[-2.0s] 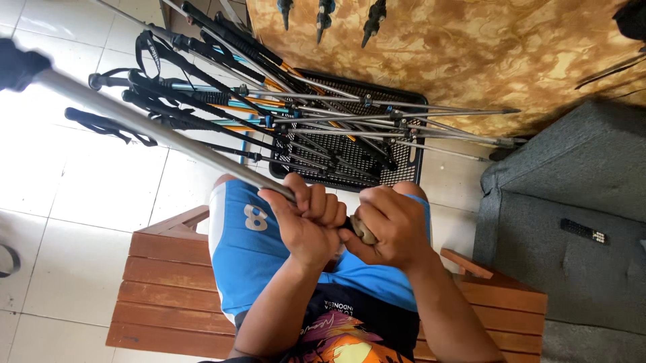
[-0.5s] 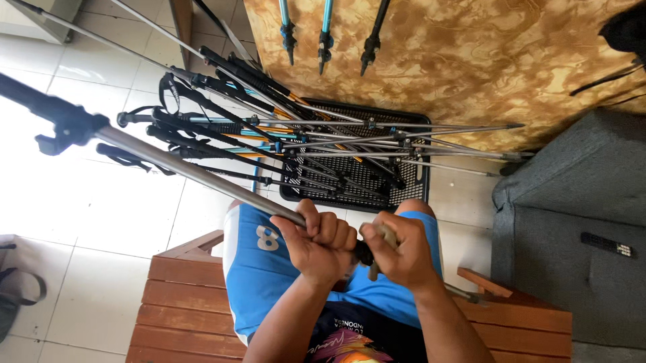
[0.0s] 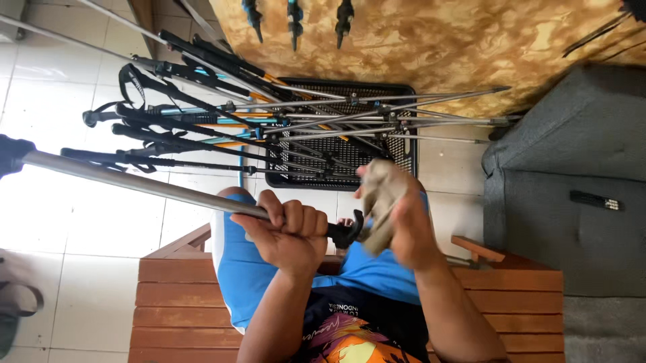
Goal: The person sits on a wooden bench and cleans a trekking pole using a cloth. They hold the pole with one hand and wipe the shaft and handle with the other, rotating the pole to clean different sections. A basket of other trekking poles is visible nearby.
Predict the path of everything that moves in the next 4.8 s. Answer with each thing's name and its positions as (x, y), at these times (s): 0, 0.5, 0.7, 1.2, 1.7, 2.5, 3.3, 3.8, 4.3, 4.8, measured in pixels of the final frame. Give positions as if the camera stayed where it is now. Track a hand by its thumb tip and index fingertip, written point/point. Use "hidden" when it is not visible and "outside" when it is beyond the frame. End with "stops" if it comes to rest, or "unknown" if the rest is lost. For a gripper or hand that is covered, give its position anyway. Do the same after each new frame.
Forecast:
silver and black trekking pole: (197, 199) (201, 181) (191, 201) (178, 184) (176, 184) (172, 182) (173, 184) (178, 184) (183, 176) (176, 166)
beige cloth: (382, 202) (367, 216) (371, 192) (341, 214) (349, 225) (346, 233) (341, 224) (336, 235) (355, 206) (342, 236)
left hand: (236, 218)/(276, 223) (254, 210)/(292, 220) (247, 216)/(290, 219) (235, 196)/(261, 204) (239, 199)/(263, 209) (242, 207)/(269, 213) (233, 207)/(265, 201) (243, 208)/(269, 204) (243, 205)/(261, 184) (241, 199)/(255, 184)
right hand: (406, 206)/(370, 174) (342, 198)/(368, 225) (369, 178)/(370, 195) (336, 223)/(329, 214) (328, 234)/(352, 232) (333, 237)/(324, 221) (316, 233)/(324, 216) (315, 254)/(317, 237) (346, 217)/(348, 205) (339, 253)/(331, 238)

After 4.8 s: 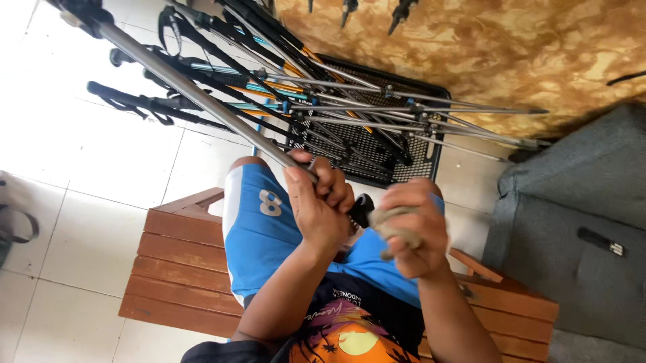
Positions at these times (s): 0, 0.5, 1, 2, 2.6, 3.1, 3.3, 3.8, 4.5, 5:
silver and black trekking pole: (232, 121) (213, 145) (166, 185) (167, 181) (189, 162) (186, 146) (186, 155) (178, 154) (169, 161) (196, 161)
beige cloth: (396, 228) (365, 218) (347, 232) (364, 230) (413, 224) (384, 225) (386, 232) (357, 226) (388, 240) (413, 218)
left hand: (291, 169)/(306, 156) (277, 178)/(293, 168) (240, 205)/(263, 203) (250, 207)/(271, 198) (254, 191)/(273, 183) (265, 186)/(285, 179) (262, 187)/(286, 182) (257, 191)/(282, 185) (246, 194)/(271, 187) (255, 191)/(279, 184)
right hand: (393, 244)/(379, 227) (347, 232)/(343, 211) (335, 246)/(324, 220) (349, 241)/(342, 228) (420, 231)/(401, 209) (368, 246)/(366, 224) (378, 242)/(383, 223) (354, 223)/(348, 217) (360, 240)/(377, 236) (414, 221)/(417, 192)

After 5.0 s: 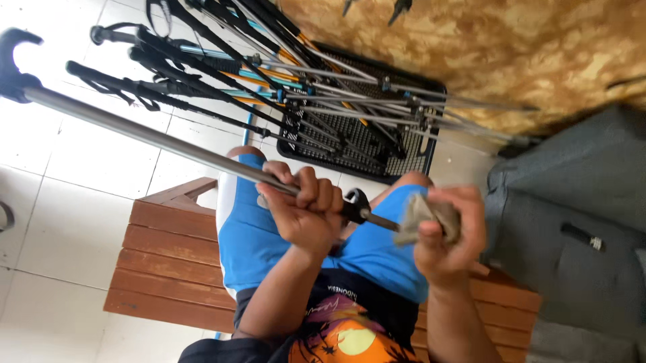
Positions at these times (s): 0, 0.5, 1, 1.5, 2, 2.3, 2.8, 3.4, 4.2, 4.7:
silver and black trekking pole: (197, 153) (242, 150) (286, 151) (280, 160) (253, 193) (255, 186) (255, 157) (255, 141) (245, 133) (236, 140)
beige cloth: (427, 219) (407, 213) (402, 219) (425, 215) (427, 212) (425, 226) (428, 214) (414, 223) (409, 224) (398, 222)
left hand: (260, 187)/(285, 180) (260, 199)/(300, 187) (304, 193)/(335, 189) (337, 179)/(363, 196) (324, 192)/(344, 218) (318, 213)/(342, 223) (322, 199)/(341, 210) (336, 187)/(348, 201) (332, 192)/(347, 205) (320, 185)/(334, 197)
right hand: (431, 223)/(430, 191) (391, 227)/(403, 217) (398, 229)/(392, 211) (428, 231)/(424, 208) (430, 243)/(414, 193) (428, 220)/(404, 213) (460, 197)/(416, 189) (409, 211)/(397, 207) (405, 211)/(395, 215) (408, 227)/(385, 193)

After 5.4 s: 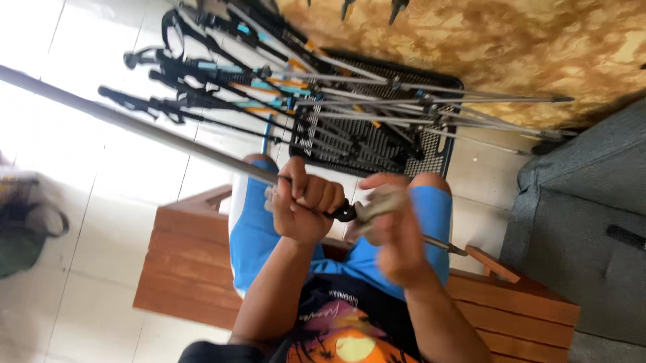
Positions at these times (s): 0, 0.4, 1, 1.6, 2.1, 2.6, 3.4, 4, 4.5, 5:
silver and black trekking pole: (187, 145) (183, 160) (186, 163) (171, 163) (180, 144) (160, 143) (154, 137) (119, 147) (137, 148) (149, 142)
beige cloth: (378, 211) (424, 197) (347, 204) (339, 201) (332, 210) (361, 203) (393, 213) (326, 216) stops
left hand: (278, 181)/(297, 195) (261, 174)/(284, 190) (236, 179)/(270, 181) (242, 185)/(272, 183) (237, 185)/(272, 187) (215, 170)/(253, 173) (223, 170)/(263, 174) (217, 188)/(262, 187) (217, 184)/(259, 186) (223, 181)/(264, 186)
right hand: (399, 204)/(384, 176) (460, 212)/(450, 168) (344, 220)/(335, 187) (327, 218)/(339, 183) (321, 213)/(340, 229) (359, 196)/(361, 209) (386, 196)/(404, 193) (337, 214)/(335, 183) (317, 222)/(329, 216) (315, 220)/(329, 216)

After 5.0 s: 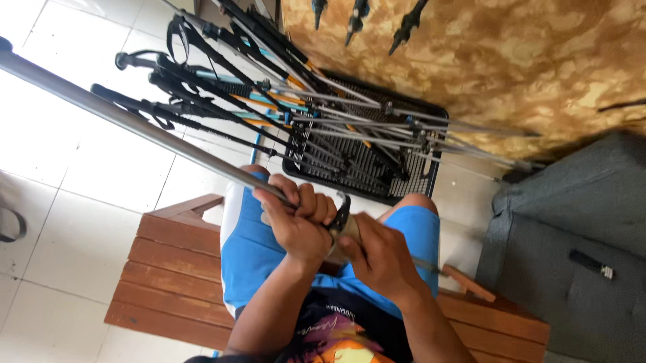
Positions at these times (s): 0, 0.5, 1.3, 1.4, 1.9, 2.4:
silver and black trekking pole: (187, 150) (200, 156) (218, 163) (229, 164) (186, 175) (222, 165)
beige cloth: (347, 234) (371, 224) (383, 229) (379, 225) (398, 236) (364, 231)
left hand: (256, 194)/(294, 200) (251, 183)/(286, 187) (264, 190)/(296, 194) (272, 197)/(305, 198) (235, 193)/(269, 195) (263, 193)/(298, 199)
right hand: (343, 236)/(352, 233) (371, 234)/(374, 217) (380, 241)/(380, 220) (377, 238)/(377, 218) (402, 245)/(404, 229) (359, 242)/(368, 225)

